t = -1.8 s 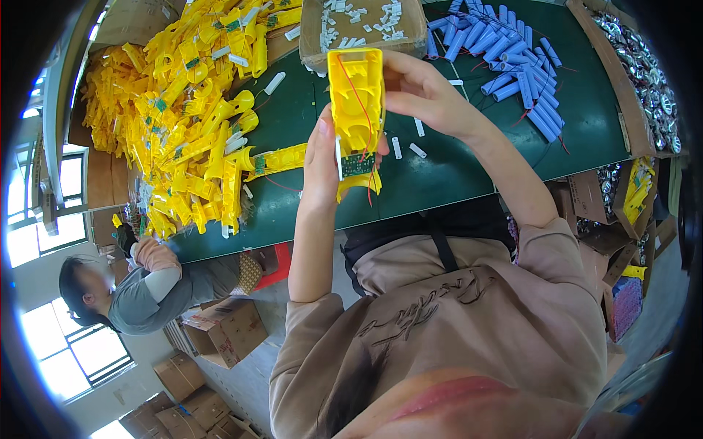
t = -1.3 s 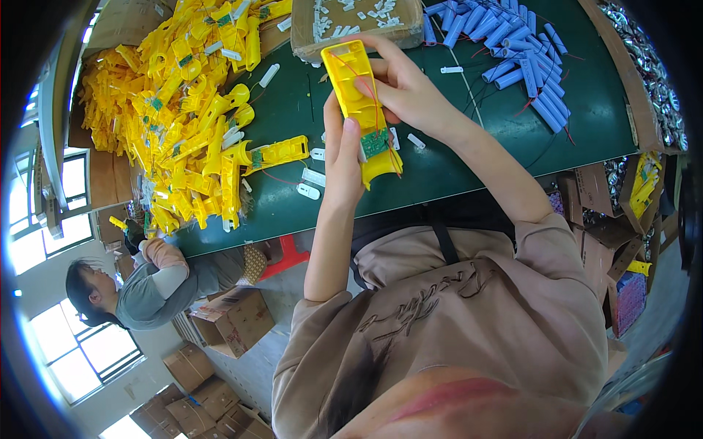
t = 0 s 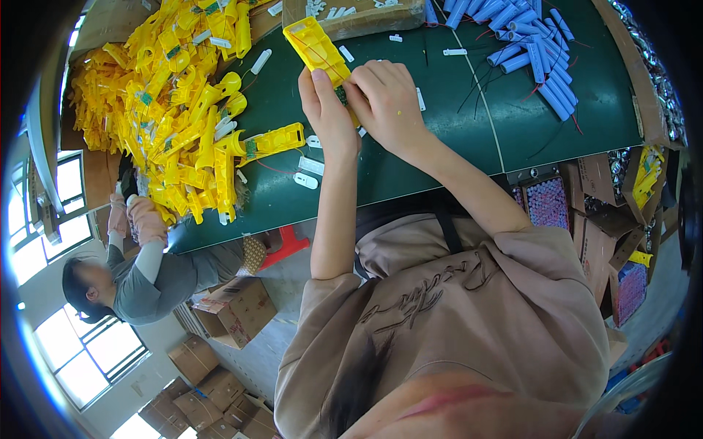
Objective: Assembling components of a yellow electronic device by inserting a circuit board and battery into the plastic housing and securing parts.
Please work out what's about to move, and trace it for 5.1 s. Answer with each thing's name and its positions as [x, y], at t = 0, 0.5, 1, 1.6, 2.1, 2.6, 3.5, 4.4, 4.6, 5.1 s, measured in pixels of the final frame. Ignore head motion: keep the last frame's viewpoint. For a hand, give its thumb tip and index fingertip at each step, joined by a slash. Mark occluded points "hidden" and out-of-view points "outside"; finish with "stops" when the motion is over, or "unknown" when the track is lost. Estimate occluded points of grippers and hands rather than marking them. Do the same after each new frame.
yellow plastic housing with circuit board: [326, 68] [325, 59] [301, 66] [296, 76] [299, 75] [302, 73] [320, 67] [329, 70] [332, 78] [331, 80]
small white plastic clip: hidden hidden hidden hidden hidden [303, 22] [293, 28] [313, 27] [320, 31] [321, 29]
left hand: [316, 73]/[322, 60] [334, 68]/[325, 51] [311, 76]/[303, 57] [306, 85]/[299, 66] [309, 91]/[297, 71] [319, 100]/[299, 76] [335, 95]/[313, 67] [342, 97]/[327, 69] [339, 106]/[340, 78] [330, 94]/[342, 72]
right hand: [346, 91]/[355, 88] [346, 88]/[347, 80] outside outside [340, 8]/[343, 4] [316, 16]/[285, 15] [304, 23]/[306, 24] [317, 24]/[318, 16] [319, 29]/[318, 23] [445, 3]/outside

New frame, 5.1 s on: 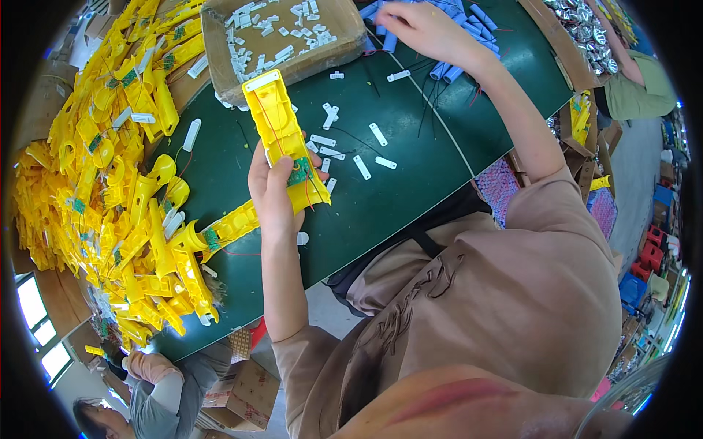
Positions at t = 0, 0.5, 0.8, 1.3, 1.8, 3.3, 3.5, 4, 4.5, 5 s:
yellow plastic housing with circuit board: [286, 139] [291, 138] [293, 134] [291, 124] [278, 128] [285, 131] [287, 126] outside outside outside
yellow plastic housing with circuit board: hidden hidden hidden hidden hidden hidden hidden hidden [140, 115] [152, 147]
blue cylindrical battery: hidden [405, 51] [396, 39] [370, 77] [341, 122] [281, 117] [282, 114] outside outside outside
left hand: [291, 156]/[292, 127] [297, 155]/[295, 129] [300, 153]/[294, 124] [301, 143]/[286, 116] [287, 142]/[277, 120] [302, 143]/[279, 112] [303, 145]/[273, 110] [210, 138]/[189, 116] [136, 126]/[130, 119] [77, 183]/[91, 165]
right hand: [381, 26]/[373, 21] [401, 58]/[396, 49] [395, 48]/[392, 32] [301, 105]/[297, 95] [341, 135]/[325, 111] [275, 113]/[269, 66] [278, 121]/[270, 68] outside outside [211, 89]/[168, 69]

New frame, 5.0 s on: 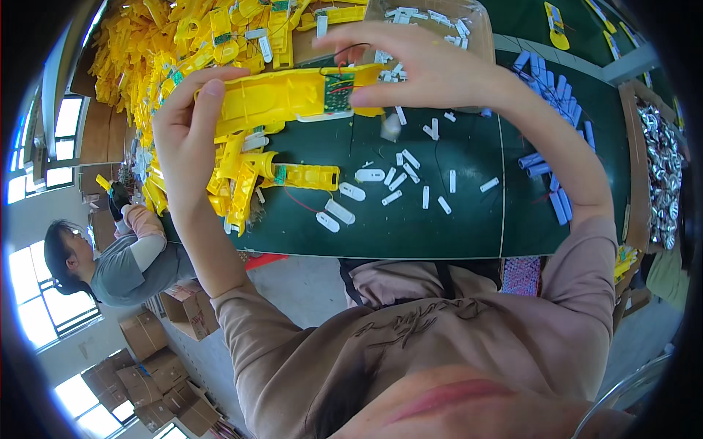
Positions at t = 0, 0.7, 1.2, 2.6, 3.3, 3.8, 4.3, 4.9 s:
yellow plastic housing with circuit board: [294, 97] [294, 112] [339, 108] [402, 158] [390, 134] [387, 130] [379, 127] [367, 126]
left hand: [216, 81]/[232, 73] [283, 128]/[294, 86] [320, 111]/[340, 98] [373, 149]/[404, 152] [368, 135]/[381, 114] [374, 137]/[378, 114] [369, 140]/[369, 112] [371, 139]/[364, 117]
right hand: [361, 85]/[335, 44] [376, 202]/[357, 183] [442, 149]/[421, 108] [424, 130]/[421, 111] [415, 131]/[411, 102] [403, 131]/[403, 133] [391, 145]/[398, 148] [380, 160]/[384, 158]

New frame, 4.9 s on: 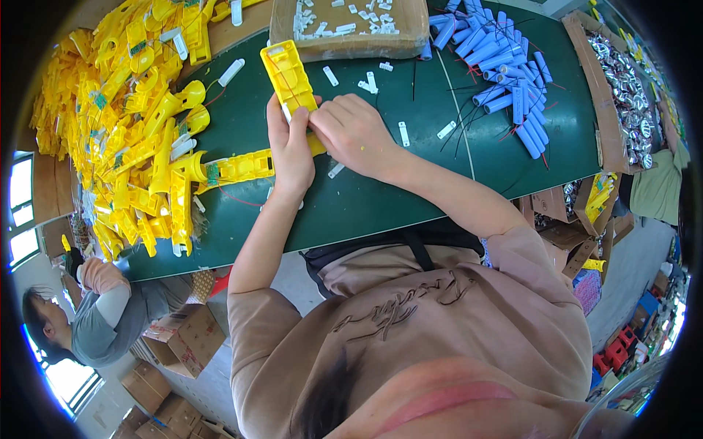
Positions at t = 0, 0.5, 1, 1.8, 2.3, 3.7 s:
yellow plastic housing with circuit board: [294, 93] [293, 90] [280, 94] [285, 92] [306, 87] [316, 98]
small white plastic clip: hidden hidden hidden [313, 12] [294, 38] [314, 39]
left hand: [301, 107]/[291, 86] [299, 111]/[288, 82] [286, 115]/[276, 88] [294, 111]/[278, 81] [309, 116]/[295, 78] [311, 113]/[319, 86]
right hand: [317, 127]/[320, 124] [377, 15]/[381, 12] [334, 24]/[326, 19] [327, 6]/[330, 3] [308, 37]/[315, 30] [452, 41]/[448, 28]

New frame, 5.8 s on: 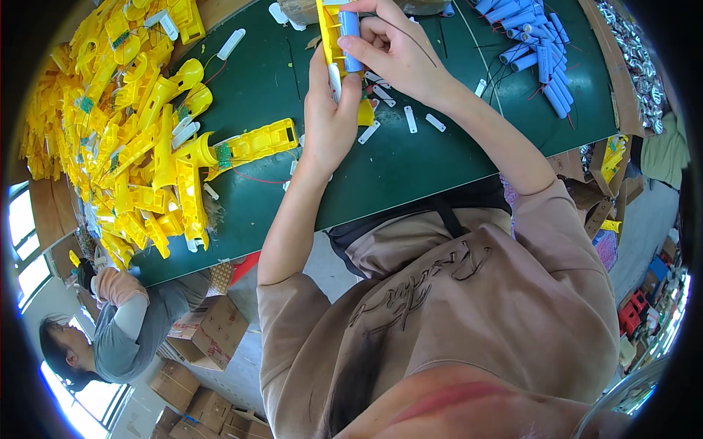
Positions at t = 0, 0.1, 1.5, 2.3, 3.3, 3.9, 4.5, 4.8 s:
yellow plastic housing with circuit board: [342, 57] [342, 59] outside hidden outside outside hidden hidden
yellow plastic housing with circuit board: hidden hidden hidden outside [193, 7] [189, 47] [388, 131] [454, 160]
left hand: [351, 74]/[339, 42] [353, 73]/[339, 40] [240, 26]/[231, 3] unknown

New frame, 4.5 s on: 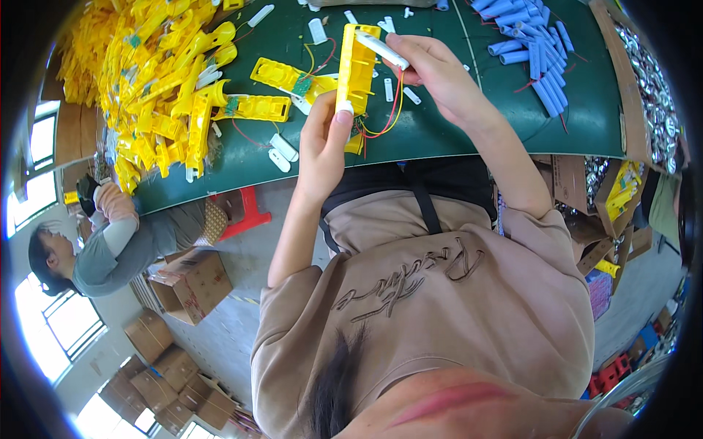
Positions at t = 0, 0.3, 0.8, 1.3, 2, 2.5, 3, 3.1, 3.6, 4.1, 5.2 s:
yellow plastic housing with circuit board: [355, 86] [412, 118] [409, 111] [392, 92] [369, 62] [372, 67] [362, 48] [363, 48] [349, 49] [349, 58] [386, 70]
blue cylindrical battery: hidden hidden hidden hidden hidden hidden hidden hidden [513, 49] [492, 44] [394, 55]
left hand: [348, 111]/[352, 95] [393, 140]/[393, 130] [378, 125]/[390, 107] [382, 122]/[378, 83] [352, 84]/[349, 57] [356, 89]/[354, 62] [349, 63]/[357, 43] [351, 62]/[356, 42] [361, 71]/[340, 43] [356, 80]/[342, 54] [394, 84]/[384, 55]
right hand: [388, 38]/[372, 57] [448, 44]/[423, 45] [422, 102]/[406, 73] [437, 94]/[431, 61] [404, 100]/[410, 107] [390, 84]/[400, 91] [381, 84]/[394, 83] [383, 86]/[393, 83] [463, 75]/[458, 58] [492, 56]/[492, 44] [389, 47]/[390, 21]

